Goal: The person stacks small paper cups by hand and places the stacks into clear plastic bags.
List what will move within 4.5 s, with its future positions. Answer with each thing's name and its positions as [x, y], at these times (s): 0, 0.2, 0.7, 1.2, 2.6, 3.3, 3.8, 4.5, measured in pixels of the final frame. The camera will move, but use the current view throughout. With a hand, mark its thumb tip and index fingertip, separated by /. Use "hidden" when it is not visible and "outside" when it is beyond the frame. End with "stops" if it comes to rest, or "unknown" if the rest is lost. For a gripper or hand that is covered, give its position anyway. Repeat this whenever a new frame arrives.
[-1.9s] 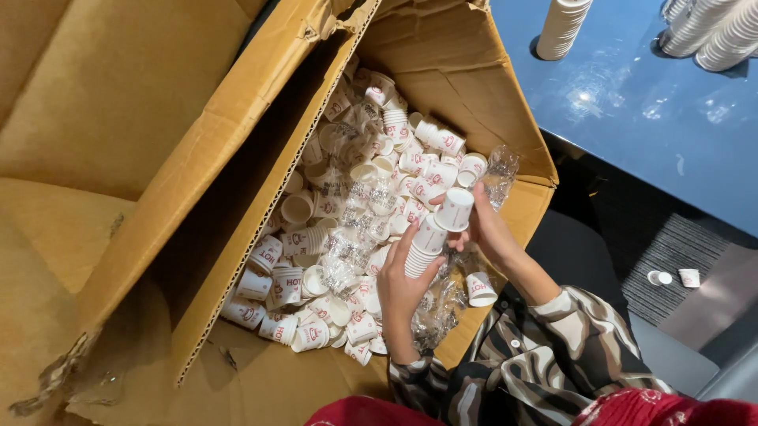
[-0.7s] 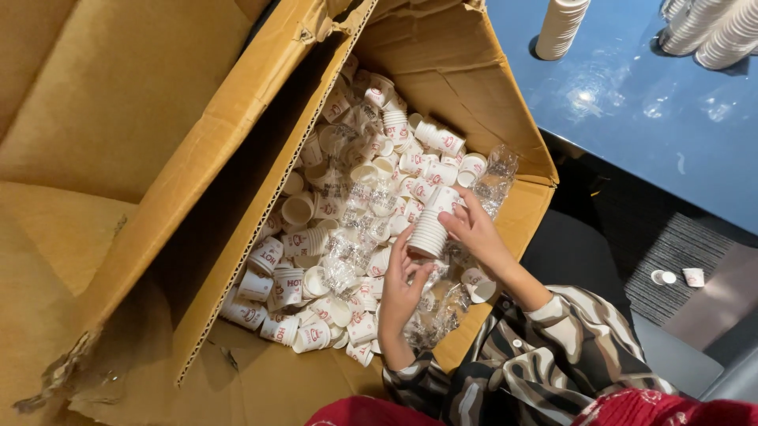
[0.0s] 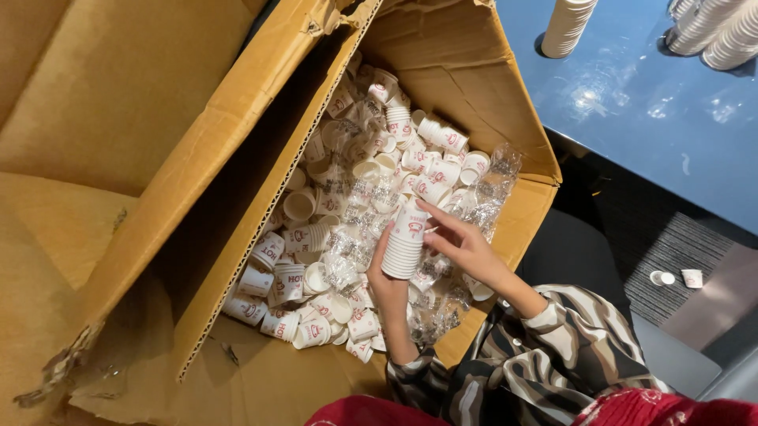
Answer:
tall stack of paper cups: [406, 240] [398, 240] [400, 243] [402, 244] [400, 245] [403, 242] [409, 267] [394, 248]
crumpled clear plastic bag: [493, 189] [493, 189] [483, 205] [481, 195] [513, 230] [532, 219] stops
small paper cup: [478, 286] [478, 286] [478, 286] [478, 286] [461, 299] [488, 191] [431, 245] [406, 227]
left hand: [403, 250]/[388, 224] [394, 253]/[377, 227] [396, 254]/[384, 229] [397, 254]/[387, 230] [398, 257]/[384, 232] [399, 255]/[388, 230] [401, 261]/[396, 243] [386, 257]/[379, 236]
right hand: [432, 233]/[421, 203] [430, 239]/[416, 208] [421, 241]/[424, 223] [435, 226]/[428, 214] [477, 304]/[459, 276] [479, 205]/[484, 179] [422, 243]/[418, 208] [455, 239]/[430, 199]

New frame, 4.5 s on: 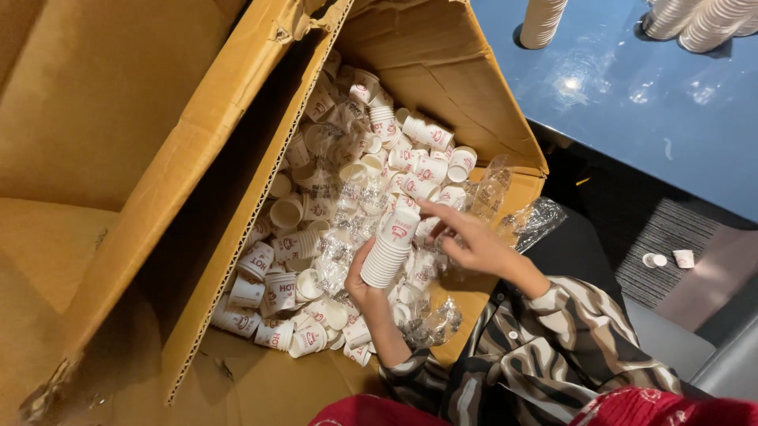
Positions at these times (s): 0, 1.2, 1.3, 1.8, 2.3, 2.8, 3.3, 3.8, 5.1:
tall stack of paper cups: [390, 248] [389, 242] [393, 243] [389, 238] [388, 239] [386, 240] [388, 236] [457, 190] [552, 66]
small paper cup: hidden [435, 137] [435, 137] [440, 138] [438, 140] [429, 161] [399, 202] hidden hidden
left hand: [381, 259]/[374, 238] [379, 254]/[372, 239] [379, 253]/[373, 238] [377, 253]/[369, 236] [377, 256]/[369, 238] [377, 256]/[369, 238] [384, 252]/[373, 230] [386, 266]/[356, 222] [406, 245]/[405, 223]
right hand: [450, 237]/[424, 199] [401, 236]/[382, 224] [403, 241]/[391, 231] [428, 175]/[433, 141] [431, 151]/[436, 108] [428, 175]/[431, 141] [407, 217]/[399, 186] [478, 174]/[484, 143] [456, 246]/[451, 236]

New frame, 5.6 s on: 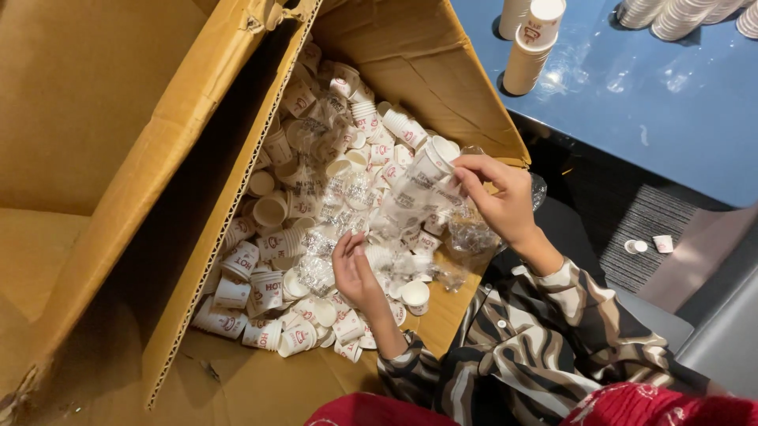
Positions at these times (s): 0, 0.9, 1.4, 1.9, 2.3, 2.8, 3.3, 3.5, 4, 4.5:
tall stack of paper cups: [531, 50] [531, 50] [531, 50] [531, 50] [531, 50] [533, 58] [530, 65] stops
clear plastic sleeve: [409, 201] [394, 257] [391, 237] [392, 224] [399, 235] [397, 238] [399, 233] [393, 236] [384, 232] [411, 245]
crumpled clear plastic bag: [491, 219] [491, 219] [491, 219] [491, 219] [491, 219] [491, 219] [485, 226] [491, 233] [408, 129] [403, 129]
few nested paper cups: [436, 160] [395, 235] [409, 207] [448, 134] [553, 7] [542, 30] hidden hidden hidden hidden
left hand: [361, 248]/[352, 232] [401, 260]/[385, 231] [391, 248]/[389, 235] [383, 244]/[387, 239] [383, 244]/[386, 238] [382, 245]/[385, 239] [380, 240]/[382, 234] [375, 242]/[379, 233] [377, 244]/[379, 237] [391, 253]/[395, 243]
right hand: [459, 173]/[455, 165] [406, 250]/[398, 213] [408, 235]/[393, 188] [450, 163]/[461, 113] [540, 23]/outside [518, 79]/[545, 43] [488, 245]/[479, 231] [494, 222]/[483, 214] [448, 210]/[425, 196] [433, 225]/[423, 213]

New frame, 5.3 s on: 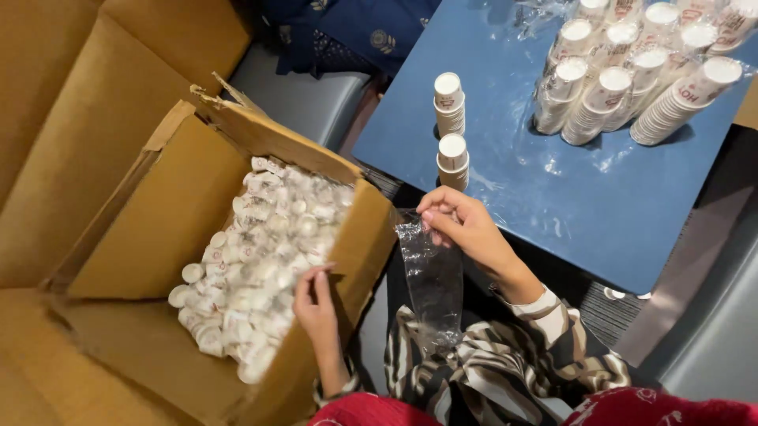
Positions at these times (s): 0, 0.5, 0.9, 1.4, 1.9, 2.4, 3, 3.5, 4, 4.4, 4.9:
tall stack of paper cups: [452, 166] [452, 166] [452, 166] [452, 166] [452, 166] [481, 156] [486, 206] [474, 222] [477, 239] [525, 201] [549, 183]
clear plastic sleeve: [431, 278] [476, 267] [485, 271] [476, 228] [487, 182] [473, 140] [476, 224] [465, 212] [471, 227] [521, 197] [546, 178]
large cardboard box: [231, 260] [250, 251] stops
left hand: [329, 272]/[336, 267] [469, 220]/[462, 214] [475, 253]/[476, 205] [473, 165]/[480, 161] [474, 143]/[470, 135] [460, 164]/[457, 155] [461, 177]/[461, 176] [436, 204]/[428, 192] [471, 227]/[457, 188] [523, 182]/[526, 177] [549, 171]/[550, 162]
right hand: [427, 213]/[421, 211] [483, 203]/[480, 206] [503, 195]/[491, 201] [517, 160]/[524, 161] [513, 135]/[514, 153] [494, 157]/[504, 164] [517, 177]/[517, 178] [486, 215]/[491, 202] [496, 233]/[499, 217] [536, 200]/[542, 188] [561, 169]/[572, 160]

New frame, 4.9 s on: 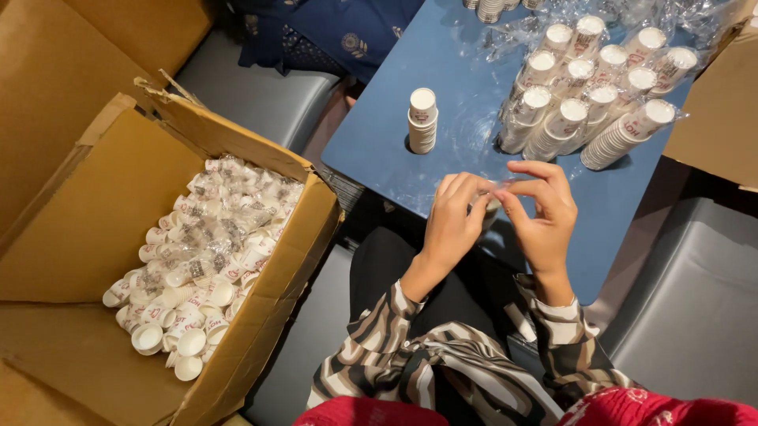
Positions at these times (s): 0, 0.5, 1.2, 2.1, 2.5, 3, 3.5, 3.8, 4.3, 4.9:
tall stack of paper cups: [488, 207] [485, 197] [455, 197] [601, 173] [630, 141] [562, 156] stops
clear plastic sleeve: [490, 199] [484, 194] [455, 197] [600, 174] [630, 141] [562, 156] stops
large cardboard box: [178, 260] [178, 260] [178, 260] [178, 260] [167, 279] [126, 317] [170, 314] [188, 297] [135, 309] [135, 309]
left hand: [488, 197]/[489, 188] [479, 195]/[479, 183] [473, 209]/[464, 205] [434, 249]/[442, 234] [305, 276]/[297, 260] [264, 285]/[276, 293] [364, 332]/[335, 303] [366, 327]/[344, 294] [137, 315]/[139, 310] [133, 313]/[122, 315]
right hand: [498, 196]/[507, 188] [491, 223]/[499, 194] [514, 213]/[517, 194] [578, 191]/[612, 188] [618, 185]/[635, 166] [435, 246]/[428, 242] [268, 285]/[265, 294] [297, 270]/[289, 268] [305, 257]/[296, 259] [312, 257]/[303, 259]

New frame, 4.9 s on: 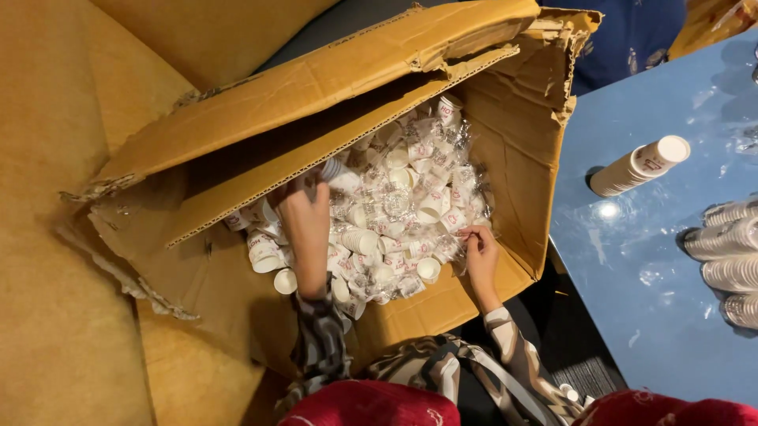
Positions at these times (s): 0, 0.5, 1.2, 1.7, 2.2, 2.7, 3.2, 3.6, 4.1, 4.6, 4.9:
short stack of paper cups: [338, 175] [390, 184] [406, 208] [457, 236] [479, 226] [480, 225] [481, 225] [472, 227] [461, 245] [468, 236] [483, 238]
small paper cup: hidden hidden hidden hidden hidden hidden [430, 197] [454, 226] [451, 241] hidden hidden
left hand: [324, 183]/[312, 178] [380, 200]/[378, 197] [389, 206]/[390, 203] [449, 238]/[448, 234] [392, 211]/[393, 205] [442, 209]/[439, 200] [424, 191]/[420, 182] [451, 218]/[451, 210] [451, 232]/[448, 226] [471, 282]/[475, 238] [469, 266]/[477, 243]
right hand: [472, 236]/[463, 232] [478, 236]/[476, 229] [482, 234]/[477, 232] [466, 236]/[449, 224] [494, 221]/[472, 219] [494, 221]/[479, 227] [497, 221]/[481, 225] [486, 225]/[470, 225] [466, 238]/[451, 233] [483, 230]/[472, 222] [499, 227]/[481, 228]

